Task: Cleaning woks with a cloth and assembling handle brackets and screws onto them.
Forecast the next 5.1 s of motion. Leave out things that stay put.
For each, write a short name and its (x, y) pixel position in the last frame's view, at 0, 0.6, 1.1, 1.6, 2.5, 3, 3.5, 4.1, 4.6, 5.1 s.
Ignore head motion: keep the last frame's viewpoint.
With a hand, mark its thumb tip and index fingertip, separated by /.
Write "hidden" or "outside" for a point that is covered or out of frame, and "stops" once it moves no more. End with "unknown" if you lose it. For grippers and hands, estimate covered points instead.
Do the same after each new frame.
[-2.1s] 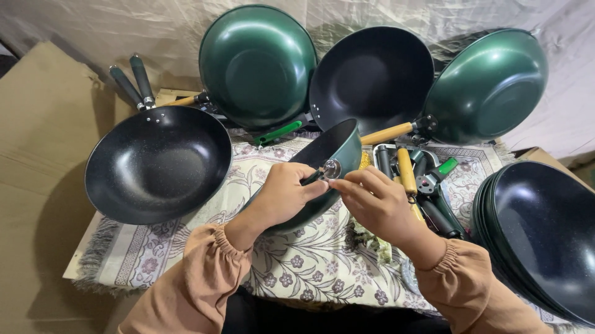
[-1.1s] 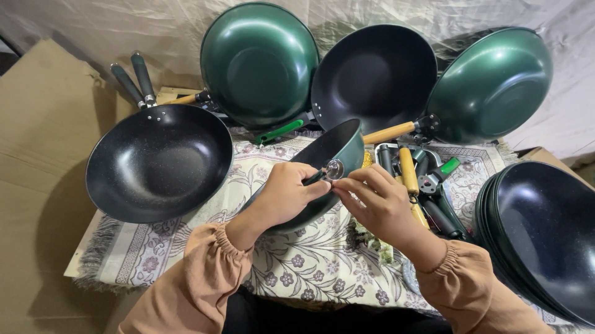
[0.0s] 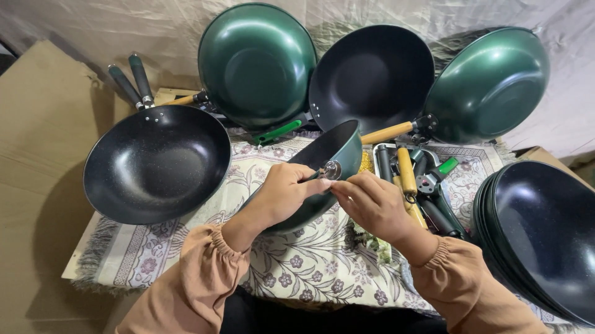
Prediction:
green wok with dark speckled interior: (311, 173) (310, 173) (311, 175) (309, 175) (310, 191) (306, 197) (300, 197) stops
metal handle bracket: (331, 170) (331, 170) (332, 171) (332, 170) (370, 217) (374, 237) stops
left hand: (324, 180)/(320, 194) (325, 182)/(327, 170) (326, 182)/(328, 170) (325, 181)/(328, 170) (360, 227)/(358, 211) (355, 247)/(363, 230) (355, 248)/(358, 230) (424, 271)/(421, 267) (434, 272)/(429, 280) (440, 279)/(436, 283)
right hand: (338, 186)/(333, 183) (337, 186)/(334, 184) (336, 186)/(336, 183) (334, 185)/(337, 182) (377, 165)/(385, 178) (377, 189)/(379, 195) (369, 191)/(373, 195) (423, 240)/(425, 240) (437, 261)/(437, 265) (436, 272)/(435, 274)

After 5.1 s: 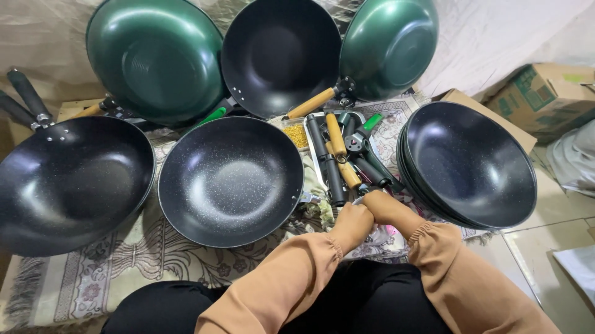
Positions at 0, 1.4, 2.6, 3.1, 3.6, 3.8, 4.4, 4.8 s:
left hand: (372, 219)/(369, 224) (368, 221)/(367, 219) (264, 178)/(264, 175) (266, 178)/(265, 177) (264, 183)/(264, 180) (265, 182)/(264, 181) (262, 172)/(263, 169) (267, 178)/(266, 175)
right hand: (369, 215)/(369, 217) (376, 214)/(376, 211) (271, 173)/(268, 180) (273, 174)/(274, 179) (269, 184)/(272, 183) (271, 182)/(272, 183) (267, 168)/(267, 171) (272, 175)/(274, 176)

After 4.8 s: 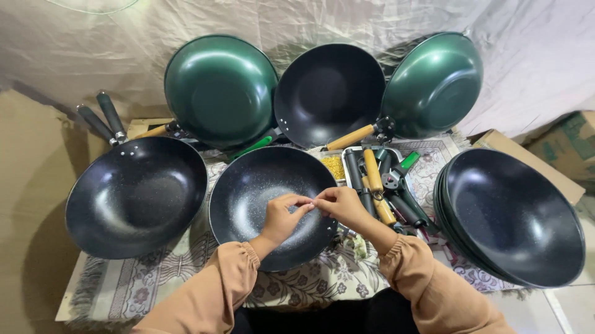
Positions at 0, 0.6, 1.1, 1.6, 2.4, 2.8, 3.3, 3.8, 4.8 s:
small silver screw: (312, 202) (331, 221) (332, 219) (332, 220) (333, 220) stops
left hand: (312, 206)/(312, 204) (328, 223)/(326, 220) (329, 222)/(329, 217) (330, 221)/(330, 217) (329, 220)/(331, 219) (331, 219)/(328, 211) (355, 217)/(361, 206) (400, 245)/(403, 237) (412, 249)/(405, 257)
right hand: (315, 204)/(317, 204) (337, 209)/(341, 186) (334, 214)/(345, 183) (338, 212)/(344, 189) (337, 213)/(341, 195) (338, 215)/(342, 196) (358, 213)/(353, 200) (414, 245)/(415, 241) (408, 251)/(406, 250)

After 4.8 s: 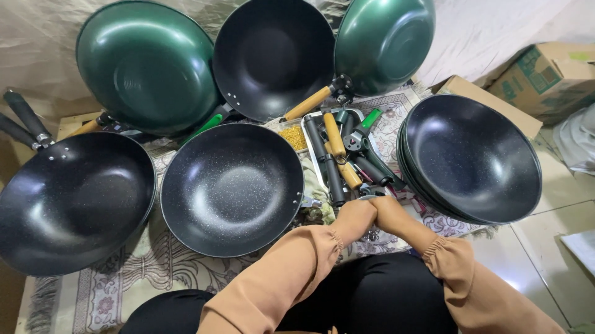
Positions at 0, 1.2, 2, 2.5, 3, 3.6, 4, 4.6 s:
left hand: (374, 211)/(368, 219) (371, 211)/(368, 213) (351, 215)/(351, 215) (268, 179)/(269, 174) (258, 181)/(258, 176) (258, 183)/(257, 181) (268, 188)/(269, 186) (305, 214)/(294, 197)
right hand: (371, 213)/(370, 213) (369, 224)/(378, 222) (360, 215)/(368, 213) (272, 175)/(275, 173) (266, 175)/(265, 179) (266, 181)/(268, 183) (276, 178)/(278, 175) (283, 180)/(287, 180)

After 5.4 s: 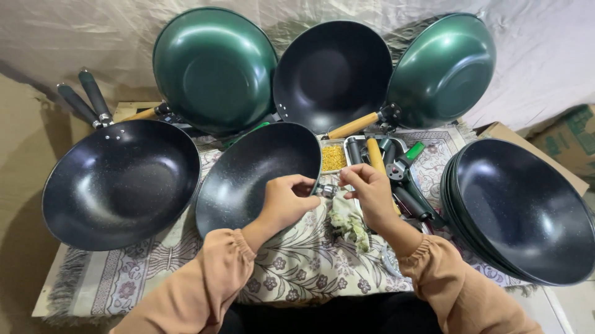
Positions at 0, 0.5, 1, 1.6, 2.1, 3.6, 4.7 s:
green wok with dark speckled interior: (259, 184) (275, 187) (277, 188) (277, 189) (275, 181) (271, 176) (271, 177)
metal handle bracket: (326, 190) (328, 183) (328, 187) (327, 187) (313, 171) (302, 162) (301, 161)
left hand: (317, 201)/(316, 184) (320, 200)/(322, 181) (321, 205)/(324, 183) (319, 205)/(322, 184) (306, 189)/(308, 172) (299, 179)/(299, 164) (297, 178)/(297, 165)
right hand: (341, 171)/(341, 174) (333, 178)/(334, 175) (329, 184)/(332, 184) (326, 188)/(329, 185) (322, 170)/(319, 166) (310, 156)/(304, 162) (309, 163)/(309, 157)

